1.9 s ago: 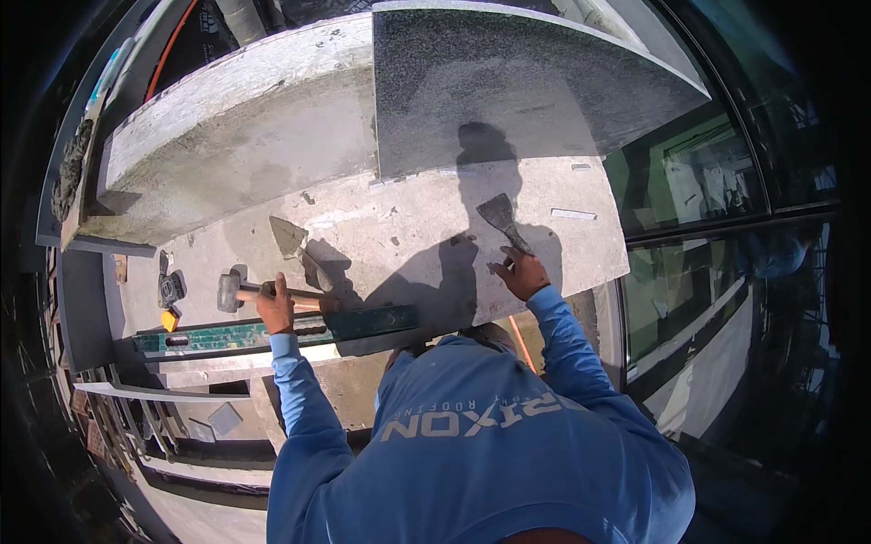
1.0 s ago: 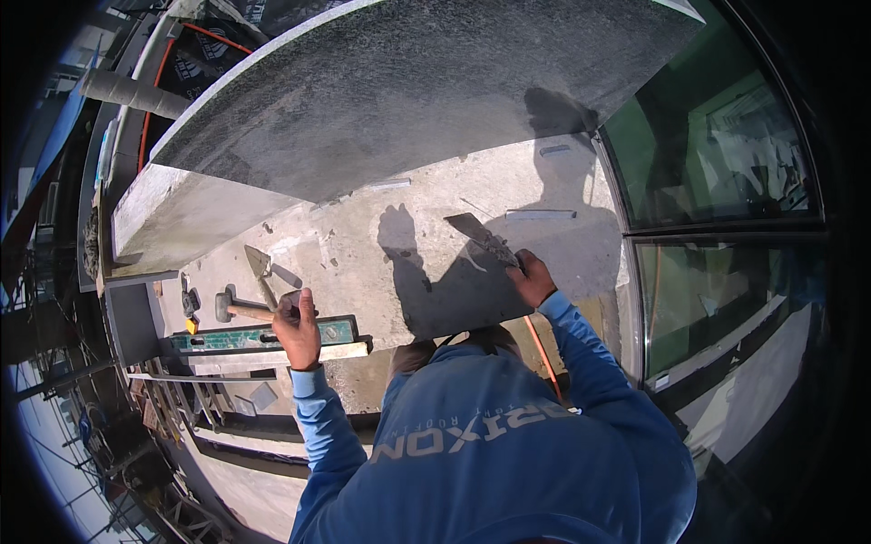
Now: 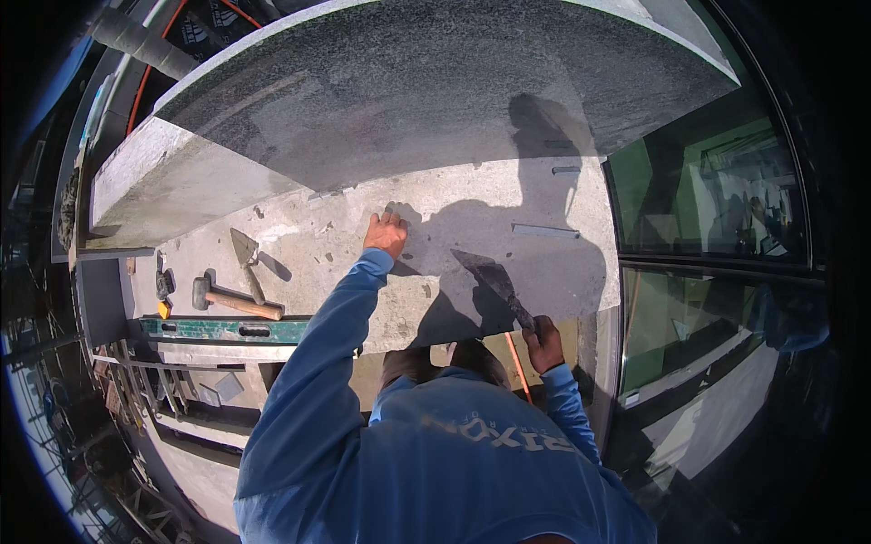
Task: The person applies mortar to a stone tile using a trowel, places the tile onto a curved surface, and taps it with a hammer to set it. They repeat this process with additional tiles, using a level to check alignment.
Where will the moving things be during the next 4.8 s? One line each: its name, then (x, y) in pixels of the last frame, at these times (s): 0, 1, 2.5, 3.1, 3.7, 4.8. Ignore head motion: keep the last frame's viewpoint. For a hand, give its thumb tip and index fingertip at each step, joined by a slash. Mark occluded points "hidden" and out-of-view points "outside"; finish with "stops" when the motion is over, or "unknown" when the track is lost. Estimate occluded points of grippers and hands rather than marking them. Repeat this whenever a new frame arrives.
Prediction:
large dark grey stone tile: (429, 88) (429, 88) (445, 94) (428, 85) (440, 83) (463, 94)
wide putty knife: (501, 290) (352, 283) (342, 301) stops
small grey tile strip: (391, 214) (301, 286) stops
left hand: (396, 232)/(397, 225) (130, 139)/(124, 132) (163, 91)/(176, 83) (161, 85)/(182, 83) (157, 87)/(175, 84) (142, 123)/(157, 118)
right hand: (523, 331)/(533, 328) (375, 302)/(383, 268) (606, 10)/(616, 15) (579, 16)/outside (585, 22)/(622, 2) (571, 52)/(615, 23)

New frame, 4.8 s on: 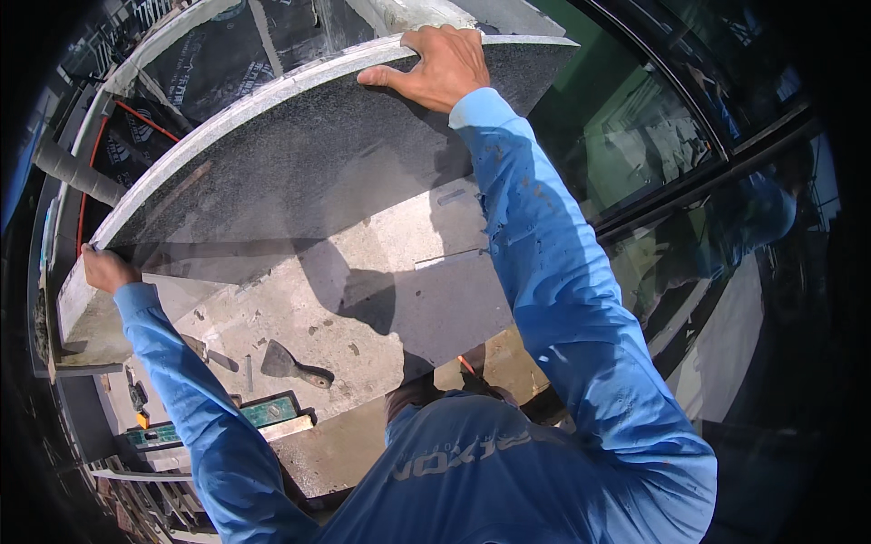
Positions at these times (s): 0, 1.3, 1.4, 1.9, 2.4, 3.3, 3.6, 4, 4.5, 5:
large dark grey stone tile: (327, 163) (324, 268) (332, 285) (390, 322) (384, 307) (383, 309) (383, 313) (393, 301) (362, 319) (394, 319)
pointed trowel: (200, 351) (200, 351) (200, 351) (200, 351) (200, 351) (200, 351) (200, 351) (201, 357) (217, 355) (442, 248)
left hand: (86, 247)/(96, 242) (154, 426)/(172, 421) (167, 437)/(178, 422) (252, 451)/(248, 427) (290, 447)/(293, 426) (306, 435)/(311, 422) (296, 437)/(304, 438) (209, 370)/(208, 382) (248, 389)/(249, 382) (314, 403)/(305, 390)
right hand: (362, 95)/(407, 46) (657, 204)/(640, 192) (641, 207)/(619, 194) (585, 287)/(580, 268) (563, 310)/(554, 300) (555, 311)/(543, 307) (555, 310)/(538, 308) (558, 333)/(563, 341) (264, 403)/(278, 382) (453, 279)/(467, 262)

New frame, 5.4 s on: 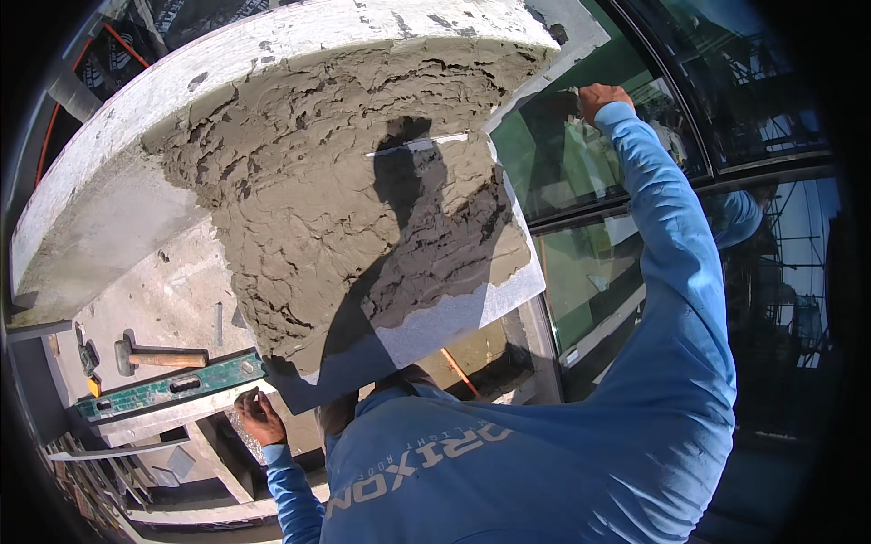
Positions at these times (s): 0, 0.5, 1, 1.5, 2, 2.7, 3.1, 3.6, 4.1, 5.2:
pointed trowel: (561, 103) (502, 76) (427, 70) (392, 91) (373, 224) (338, 319) (457, 159) (452, 99) (356, 142) (299, 333)
left hand: (259, 394)/(255, 390) (247, 410)/(250, 408) (214, 428)/(213, 428) (211, 429)/(213, 429) (211, 406)/(212, 404) (226, 415)/(227, 416) (219, 422)/(219, 422) (243, 435)/(245, 435) (234, 440)/(237, 443) (266, 452)/(269, 454)
right hand: (587, 107)/(587, 104) (529, 65)/(531, 55) (431, 66)/(450, 38) (403, 100)/(431, 75) (394, 257)/(413, 236) (363, 337)/(373, 352) (490, 178)/(500, 165) (470, 94)/(476, 83) (382, 155)/(409, 123) (328, 340)/(339, 327)

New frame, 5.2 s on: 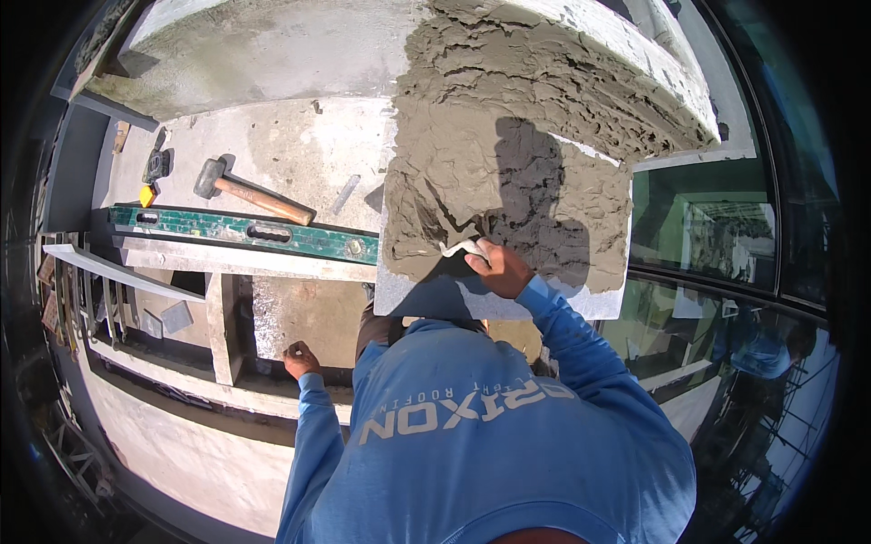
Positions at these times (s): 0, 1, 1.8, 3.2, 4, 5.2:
large dark grey stone tile: (506, 211) (506, 211) (506, 211) (518, 219) (521, 229) (498, 216)
pointed trowel: (442, 238) (489, 255) (418, 131) (561, 237) (583, 229) (558, 136)
left hand: (299, 342)/(298, 346) (259, 306)/(258, 309) (272, 369)/(272, 372) (358, 279)/(359, 292) (374, 299)/(374, 313) (390, 309)/(389, 311)
right hand: (469, 257)/(477, 253) (488, 296)/(481, 306) (429, 138)/(439, 133) (572, 251)/(571, 265) (593, 238)/(597, 232) (564, 136)/(574, 131)

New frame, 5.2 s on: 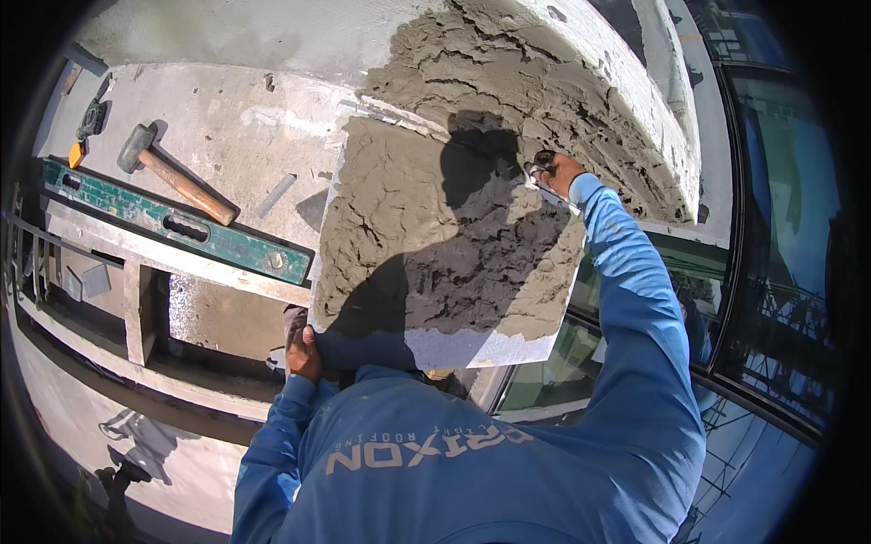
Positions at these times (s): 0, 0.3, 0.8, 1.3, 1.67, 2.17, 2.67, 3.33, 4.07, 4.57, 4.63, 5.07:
large dark grey stone tile: (442, 252) (432, 248) (426, 242) (426, 243) (437, 259) (445, 268) (446, 261) (430, 259) (440, 267) (449, 267) (450, 266) (461, 268)
pointed trowel: (528, 174) (502, 161) (466, 148) (422, 127) (458, 163) (531, 357) (470, 252) (477, 194) (481, 146) (539, 164) (542, 170) (554, 301)
left hand: (307, 328)/(306, 326) (310, 329)/(311, 334) (317, 330)/(319, 339) (318, 327)/(319, 339) (312, 324)/(309, 334) (304, 320)/(298, 328) (310, 321)/(306, 326) (317, 330)/(315, 336) (311, 325)/(310, 327) (301, 322)/(303, 326) stops
right hand: (536, 176)/(547, 173) (517, 161)/(534, 159) (481, 143)/(499, 148) (433, 129)/(454, 142) (455, 183)/(464, 175) (505, 375)/(494, 365) (492, 279)/(503, 273) (367, 102)/(366, 94) (524, 169)/(516, 154) (569, 208)/(568, 196) (574, 213)/(574, 200) (537, 332)/(552, 327)

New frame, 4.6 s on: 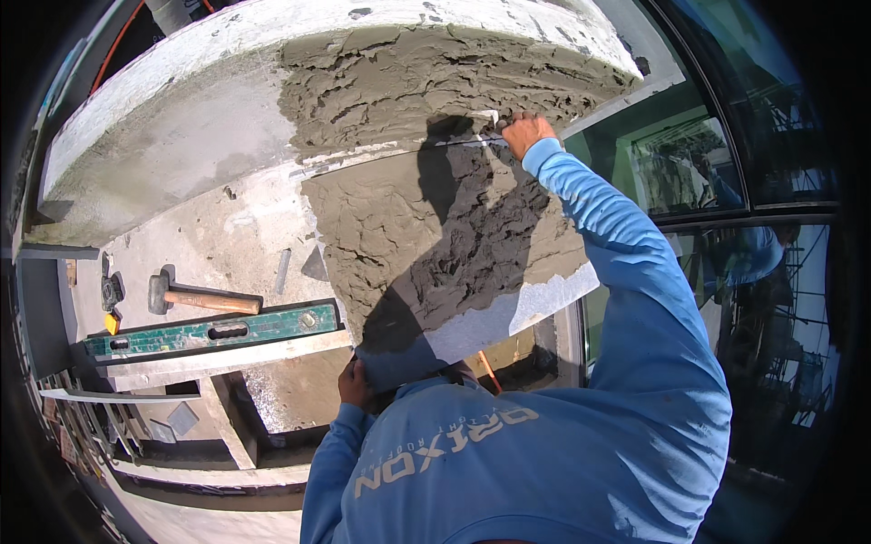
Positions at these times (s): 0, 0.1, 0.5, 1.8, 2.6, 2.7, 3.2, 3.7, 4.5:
large dark grey stone tile: (446, 252) (445, 251) (447, 252) (431, 256) (421, 251) (427, 250) (442, 257) (443, 251) (449, 256)
pointed trowel: (470, 122) (475, 126) (556, 228) (492, 352) (467, 332) (458, 344) (568, 308) (468, 136) (481, 142)
left hand: (359, 361)/(364, 364) (359, 362)/(363, 364) (353, 364)/(360, 369) (340, 363)/(327, 370) (340, 383)/(337, 370) (342, 367)/(340, 367) (342, 355)/(355, 369) (349, 367)/(362, 367) (356, 369)/(368, 370)
right hand: (518, 141)/(513, 132) (525, 142)/(519, 132) (556, 265)/(568, 252) (493, 381)/(491, 387) (453, 329)/(460, 325) (440, 353)/(447, 352) (563, 332)/(573, 330) (506, 148)/(505, 137) (517, 157)/(508, 144)

